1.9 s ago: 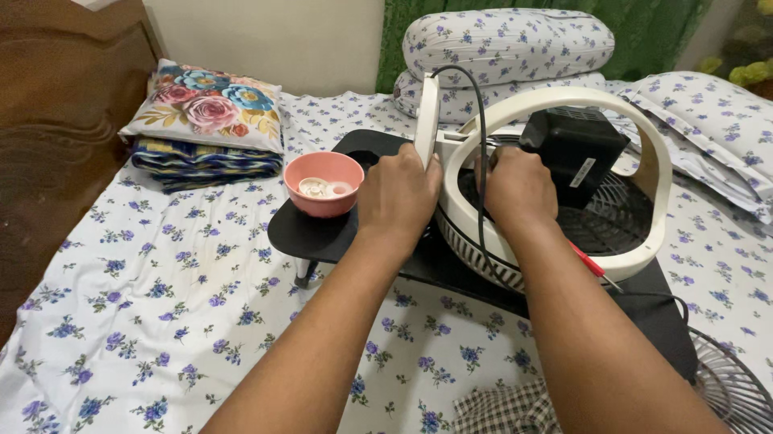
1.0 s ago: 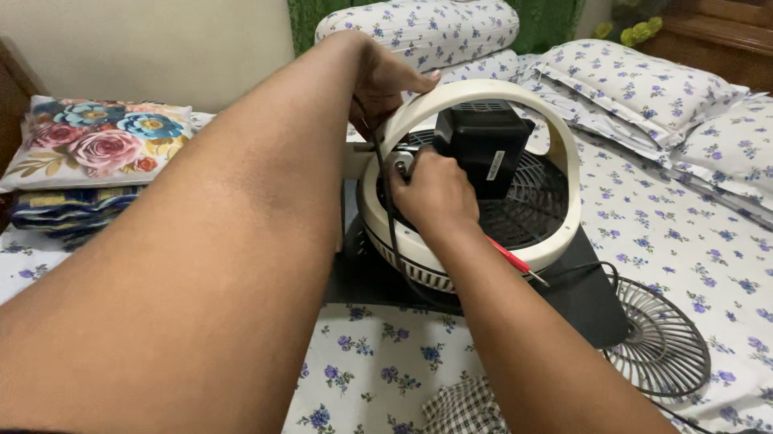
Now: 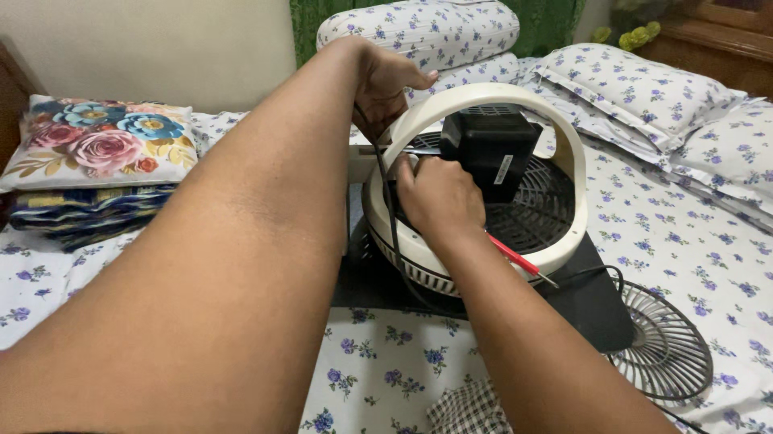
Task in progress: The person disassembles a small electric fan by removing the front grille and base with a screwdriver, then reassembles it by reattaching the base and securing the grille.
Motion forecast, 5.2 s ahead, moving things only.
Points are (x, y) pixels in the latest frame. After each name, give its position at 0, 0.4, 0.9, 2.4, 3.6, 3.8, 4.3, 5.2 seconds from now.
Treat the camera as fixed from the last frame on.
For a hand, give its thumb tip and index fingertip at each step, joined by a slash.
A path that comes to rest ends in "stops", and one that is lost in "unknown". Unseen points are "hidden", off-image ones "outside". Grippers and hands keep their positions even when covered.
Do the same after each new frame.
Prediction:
red screwdriver with clear handle: (501, 246) (501, 246) (501, 246) (471, 189) (441, 217) (448, 211) (448, 213) (446, 217)
white and black electric fan: (486, 190) (482, 188) (482, 189) (468, 195) stops
left hand: (438, 76)/(397, 137) (435, 72)/(408, 141) (435, 74)/(405, 140) (431, 80)/(410, 137) (445, 122)/(411, 136) (442, 121)/(405, 134) (437, 120)/(403, 135) (443, 55)/(401, 146)
right hand: (400, 163)/(420, 181) (396, 171)/(417, 178) (403, 164)/(415, 175) (489, 217)/(506, 207) (462, 235)/(470, 254) (476, 217)/(459, 240) (469, 209)/(461, 232) (447, 232)/(464, 231)

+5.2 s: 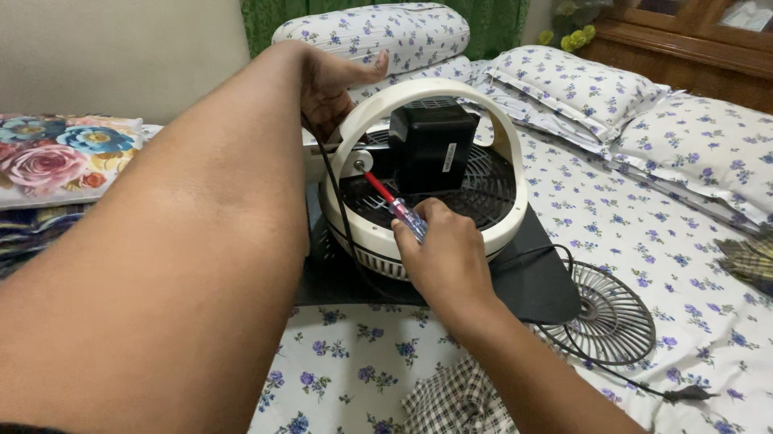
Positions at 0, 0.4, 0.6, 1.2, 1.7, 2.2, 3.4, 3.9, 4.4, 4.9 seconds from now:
red screwdriver with clear handle: (396, 206) (397, 206) (393, 203) (386, 203) (381, 199) (383, 207) (372, 193) (378, 208) (370, 197) (381, 204)
left hand: (387, 54)/(355, 143) (387, 50)/(355, 141) (389, 47)/(356, 136) (389, 58)/(354, 139) (390, 56)/(358, 140) (395, 61)/(359, 137) (377, 110)/(372, 133) (374, 107)/(364, 133) (367, 108)/(361, 134) (373, 105)/(366, 131)
right hand: (398, 220)/(415, 219) (390, 213)/(416, 214) (392, 218)/(413, 215) (384, 215)/(407, 207) (385, 205)/(392, 223) (391, 194)/(371, 217) (382, 210)/(386, 198) (374, 201)/(378, 209) (374, 205)/(377, 207) (387, 189)/(378, 206)

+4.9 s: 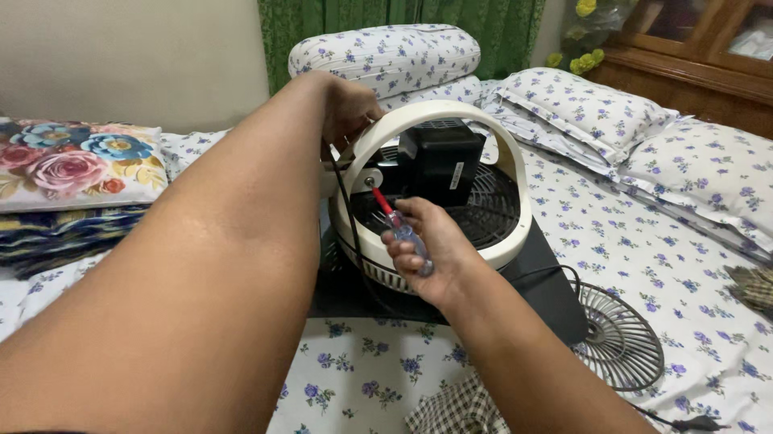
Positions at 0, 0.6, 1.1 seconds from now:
red screwdriver with clear handle: (395, 221) (381, 212) (385, 210)
right hand: (402, 205)/(392, 222) (391, 228)/(390, 211) (394, 224)/(391, 208)

